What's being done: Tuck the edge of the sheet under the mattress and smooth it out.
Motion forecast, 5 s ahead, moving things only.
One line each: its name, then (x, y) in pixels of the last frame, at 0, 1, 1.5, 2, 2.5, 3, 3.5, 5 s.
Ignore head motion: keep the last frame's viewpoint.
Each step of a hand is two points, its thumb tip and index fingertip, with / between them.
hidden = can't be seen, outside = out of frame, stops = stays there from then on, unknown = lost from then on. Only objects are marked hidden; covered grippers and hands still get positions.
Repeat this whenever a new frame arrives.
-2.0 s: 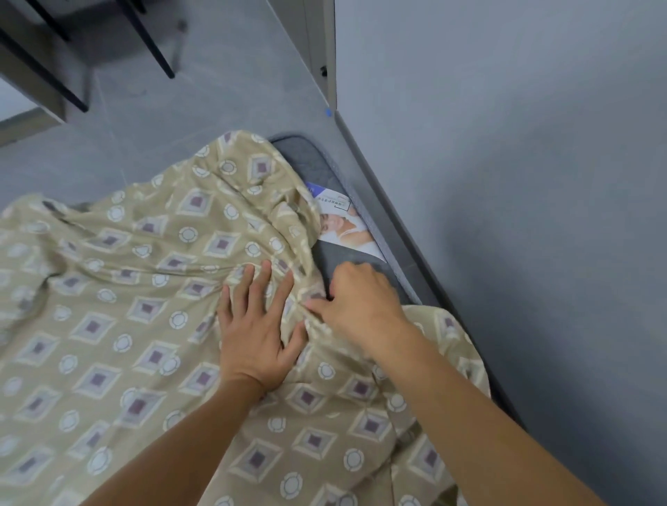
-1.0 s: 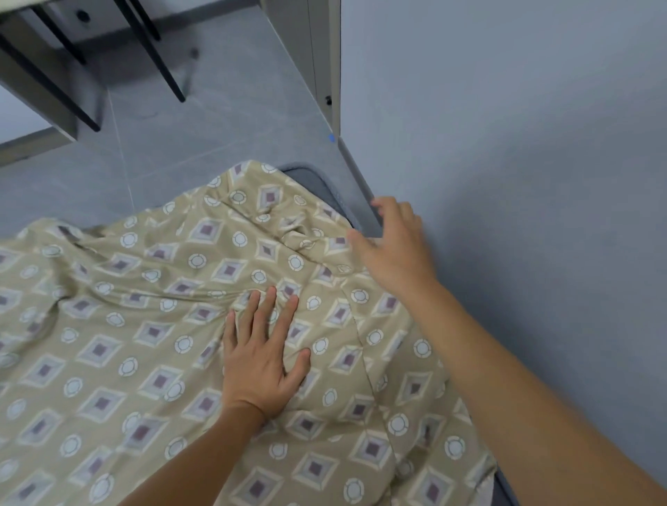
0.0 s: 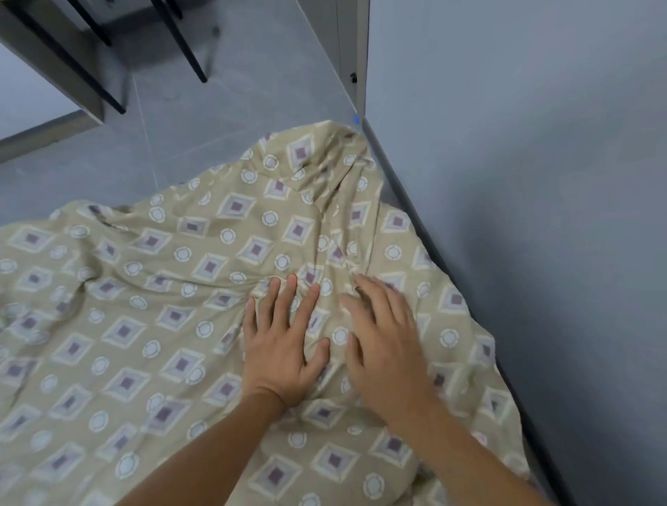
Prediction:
beige diamond-patterned bed sheet: (229, 323) (146, 430) outside (169, 488) outside outside outside outside
left hand: (324, 335)/(312, 285) (254, 500)/(256, 436) outside outside outside outside outside outside
right hand: (359, 336)/(347, 296) (347, 476)/(358, 417) outside outside outside outside outside outside

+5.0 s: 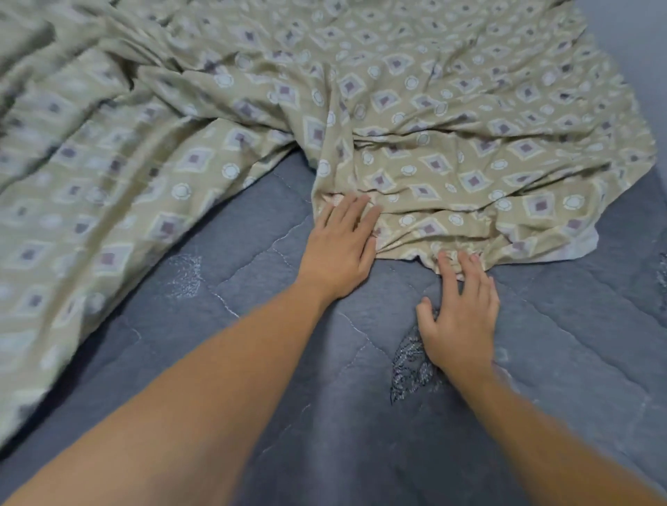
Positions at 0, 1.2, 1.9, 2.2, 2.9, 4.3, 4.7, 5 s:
beige diamond-patterned bed sheet: (281, 115) outside outside outside outside (69, 388) (99, 389) (183, 421)
left hand: (371, 238)/(373, 207) outside outside outside outside outside outside outside
right hand: (428, 298)/(445, 255) outside outside (82, 442)/(65, 445) outside outside outside outside

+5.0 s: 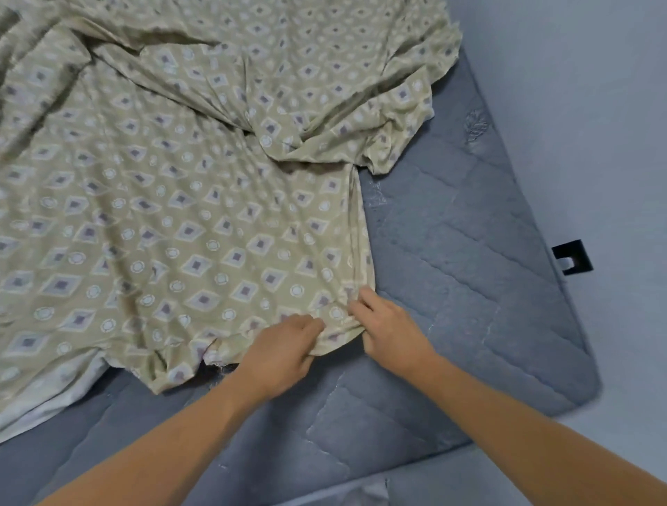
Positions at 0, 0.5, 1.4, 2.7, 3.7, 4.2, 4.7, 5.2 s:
beige diamond-patterned bed sheet: (198, 172) (200, 164) (238, 139) (332, 161) (341, 192) (404, 184) (428, 153) (385, 135)
left hand: (306, 351)/(317, 336) (298, 382)/(306, 341) (300, 309)/(291, 319) (448, 337)/(449, 338) (447, 312)/(430, 291) (508, 259)/(505, 239) (477, 214)/(482, 203) (450, 176)/(458, 175)
right hand: (374, 325)/(358, 317) (390, 306)/(386, 307) (454, 220)/(452, 207) (459, 307)/(438, 266) (460, 273)/(456, 273) (534, 267)/(538, 266) (580, 288)/(584, 285) (468, 232)/(469, 227)

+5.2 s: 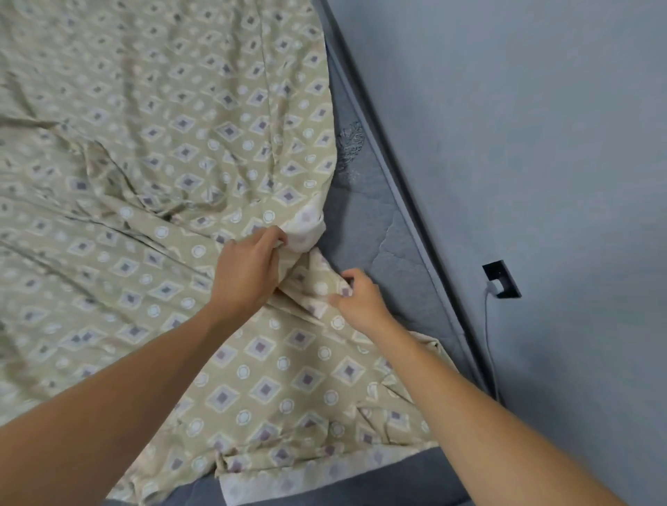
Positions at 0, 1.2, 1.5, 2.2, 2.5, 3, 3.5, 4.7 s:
beige diamond-patterned bed sheet: (167, 224) (212, 229) (204, 217) (205, 219) (225, 214) (237, 240) (228, 292) (263, 397)
left hand: (267, 249)/(279, 245) (333, 236)/(330, 219) (318, 226)/(316, 225) (325, 236)/(314, 241) (395, 210)/(394, 208) (367, 313)/(345, 281) (382, 322)/(380, 337) outside
right hand: (327, 295)/(336, 283) (341, 289)/(373, 266) (361, 391)/(374, 394) (376, 270)/(377, 290) (458, 240)/(447, 257) (377, 298)/(384, 287) (487, 299)/(483, 298) outside/(473, 487)

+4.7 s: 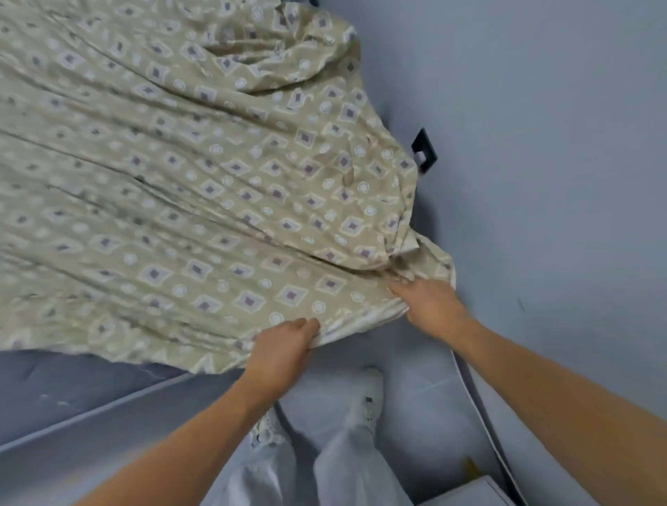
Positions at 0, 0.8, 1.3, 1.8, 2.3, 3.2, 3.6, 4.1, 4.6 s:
beige diamond-patterned bed sheet: (203, 188) (155, 213) (46, 248) (41, 283) outside outside outside outside outside
left hand: (294, 367)/(302, 349) (182, 376)/(176, 329) (28, 369)/(33, 360) (55, 494)/(45, 475) outside outside outside outside outside
right hand: (413, 309)/(387, 284) (239, 384)/(228, 334) (145, 355)/(134, 346) (131, 440)/(124, 426) outside outside outside outside outside

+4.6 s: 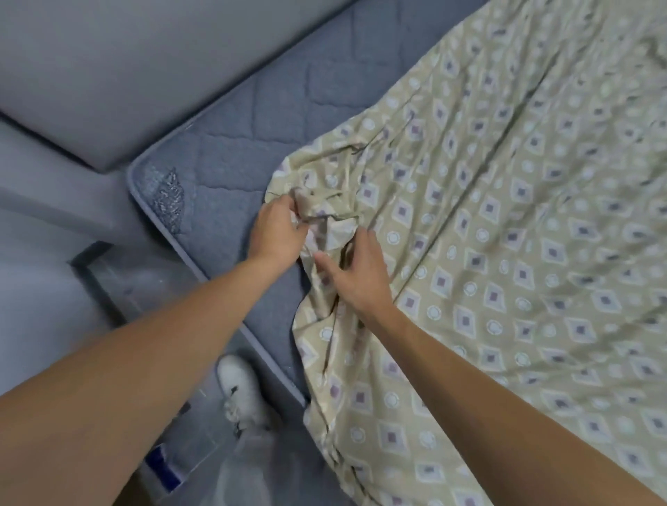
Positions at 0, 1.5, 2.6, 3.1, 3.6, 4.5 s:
beige diamond-patterned bed sheet: (500, 250) (299, 222) (300, 201) (299, 200) (290, 186) (309, 181)
left hand: (303, 222)/(296, 211) (86, 257)/(76, 245) (118, 198)/(111, 192) (126, 186)/(128, 190) (111, 170)/(106, 176) (140, 190)/(135, 167)
right hand: (320, 249)/(342, 237) (200, 188)/(198, 174) (210, 147)/(203, 131) (190, 147)/(203, 153) (175, 126)/(176, 130) (229, 132)/(223, 112)

